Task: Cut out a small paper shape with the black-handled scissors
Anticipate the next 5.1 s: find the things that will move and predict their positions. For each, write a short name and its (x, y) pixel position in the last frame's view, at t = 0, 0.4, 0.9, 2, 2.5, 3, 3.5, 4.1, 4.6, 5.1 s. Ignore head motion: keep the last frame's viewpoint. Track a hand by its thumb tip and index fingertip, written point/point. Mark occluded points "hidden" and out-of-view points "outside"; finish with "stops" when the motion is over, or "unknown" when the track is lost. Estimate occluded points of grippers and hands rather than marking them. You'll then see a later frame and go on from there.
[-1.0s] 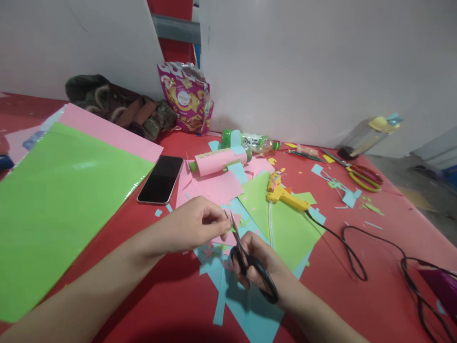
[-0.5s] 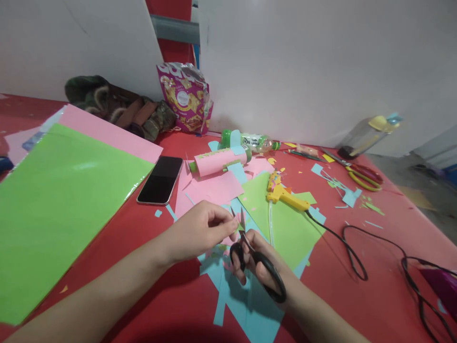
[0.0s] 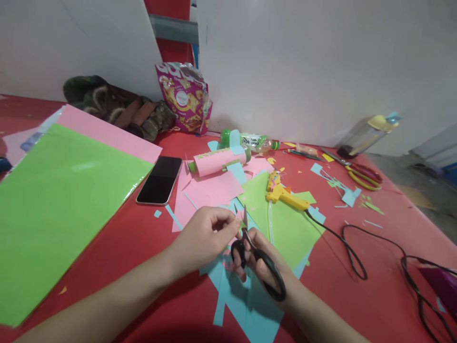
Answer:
left hand: (243, 222)/(237, 243) (243, 221)/(232, 244) (245, 224)/(239, 249) (245, 228)/(238, 251) (244, 226)/(235, 253) (241, 229)/(235, 253) (242, 230)/(236, 256) (242, 231)/(236, 259) (243, 232)/(234, 260) (242, 231)/(232, 256)
right hand: (262, 264)/(249, 253) (262, 267)/(250, 256) (264, 266)/(249, 254) (257, 265)/(248, 258) (252, 264)/(246, 259) (255, 266)/(247, 261) (253, 266)/(246, 259) (255, 270)/(247, 260) (251, 268)/(245, 262) (242, 266)/(242, 261)

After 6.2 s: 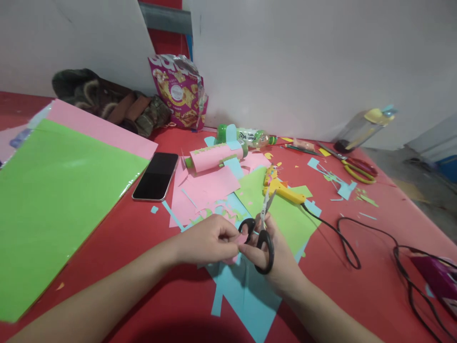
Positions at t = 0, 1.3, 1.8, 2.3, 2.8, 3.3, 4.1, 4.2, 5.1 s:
black-handled scissors: (260, 232) (266, 226) (250, 237) (262, 228) (262, 227) (260, 227) (244, 246) stops
small green paper piece: hidden (243, 233) (234, 240) (239, 234) (240, 233) (235, 212) (232, 210) (233, 211) (234, 215)
small pink paper scrap: (241, 240) (230, 259) (230, 259) (230, 259) (230, 259) (230, 259) hidden hidden hidden
left hand: (243, 244)/(231, 264) (241, 234)/(229, 250) (227, 246)/(215, 255) (228, 225)/(222, 238) (239, 233)/(233, 249) (234, 214)/(228, 229) (229, 212)/(222, 225) (228, 214)/(220, 226) (231, 216)/(225, 230)
right hand: (239, 245)/(256, 230) (246, 230)/(264, 223) (232, 251)/(252, 234) (241, 230)/(261, 224) (241, 230)/(263, 225) (243, 230)/(262, 226) (248, 263)/(242, 246) (249, 262)/(242, 245) (253, 263)/(244, 248)

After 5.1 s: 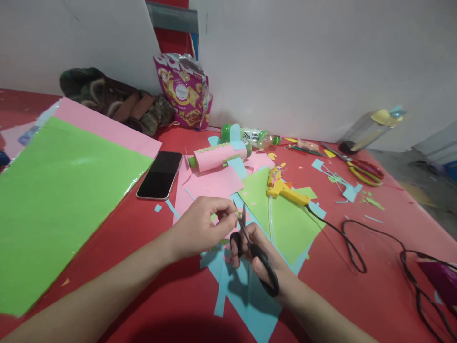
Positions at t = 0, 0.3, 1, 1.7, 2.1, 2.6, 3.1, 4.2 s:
black-handled scissors: (249, 247) (250, 247) (249, 247) (249, 247) (248, 248) (247, 247) (246, 247) (266, 227)
right hand: (258, 264)/(249, 249) (261, 267)/(249, 249) (260, 267)/(247, 249) (258, 266)/(249, 248) (257, 263)/(248, 248) (253, 261)/(249, 248) (249, 259)/(248, 247) (250, 238)/(265, 225)

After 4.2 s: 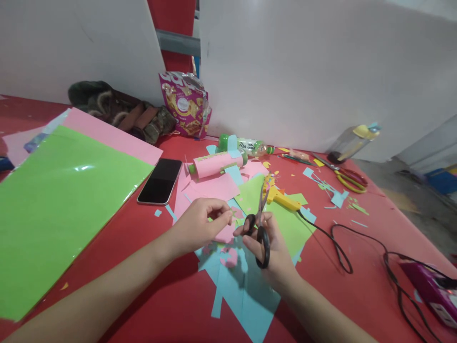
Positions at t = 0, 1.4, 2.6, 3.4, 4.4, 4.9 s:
black-handled scissors: (259, 229) (237, 202) (237, 218) stops
small green paper piece: (233, 217) (231, 212) (224, 199) (225, 204) stops
left hand: (232, 213)/(227, 227) (231, 211)/(226, 223) (225, 197)/(221, 209) (226, 201)/(222, 213) (224, 202)/(218, 216) (224, 204)/(216, 217)
right hand: (245, 238)/(259, 227) (231, 215)/(239, 195) (244, 225)/(241, 217) (245, 227)/(239, 218) (244, 226)/(237, 221) (241, 224)/(236, 221)

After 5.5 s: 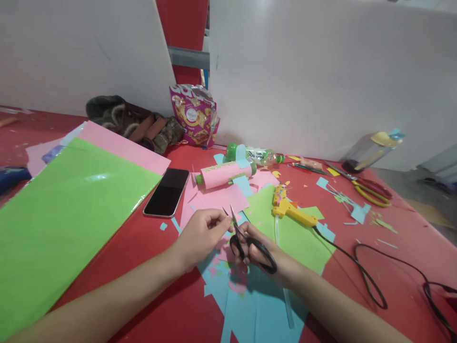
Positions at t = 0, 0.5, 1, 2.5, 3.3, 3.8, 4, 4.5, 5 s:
black-handled scissors: (243, 241) (242, 245) (241, 246) (240, 254) stops
small green paper piece: (232, 224) (233, 227) (233, 228) (233, 233) stops
left hand: (234, 218)/(231, 234) (234, 220)/(230, 235) (234, 221)/(227, 238) (235, 226)/(225, 244) (234, 229)/(227, 246) (235, 230)/(228, 249) (235, 230)/(227, 249) (233, 231)/(227, 248) (232, 230)/(224, 247)
right hand: (253, 248)/(244, 241) (247, 250)/(243, 245) (247, 253)/(243, 247) (243, 260)/(241, 257) (243, 263)/(238, 261) (242, 263)/(239, 261) (242, 266)/(240, 259) (242, 263)/(239, 261) (236, 261)/(238, 259)

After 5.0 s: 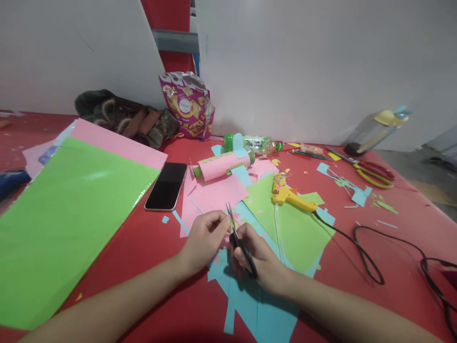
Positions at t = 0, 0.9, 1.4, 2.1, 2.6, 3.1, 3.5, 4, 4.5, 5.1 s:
black-handled scissors: (239, 243) (252, 226) (249, 221) (249, 215) (252, 215) (255, 214) (255, 214) (253, 215) (246, 221) (256, 214)
small green paper piece: (232, 225) (237, 234) (236, 226) (235, 220) (239, 218) (241, 218) (242, 218) (239, 223) (236, 231) (243, 219)
left hand: (231, 219)/(224, 235) (238, 229)/(231, 244) (235, 224)/(229, 239) (236, 220)/(228, 232) (237, 218)/(234, 229) (239, 219)/(234, 229) (240, 219)/(235, 231) (236, 226)/(231, 236) (230, 235)/(223, 242) (242, 218)/(241, 231)
right hand: (236, 248)/(239, 246) (237, 232)/(254, 223) (236, 226)/(254, 217) (235, 222)/(251, 213) (238, 220)/(254, 211) (242, 218)/(257, 210) (242, 218)/(257, 210) (238, 222)/(256, 211) (233, 236)/(249, 216) (242, 217)/(260, 210)

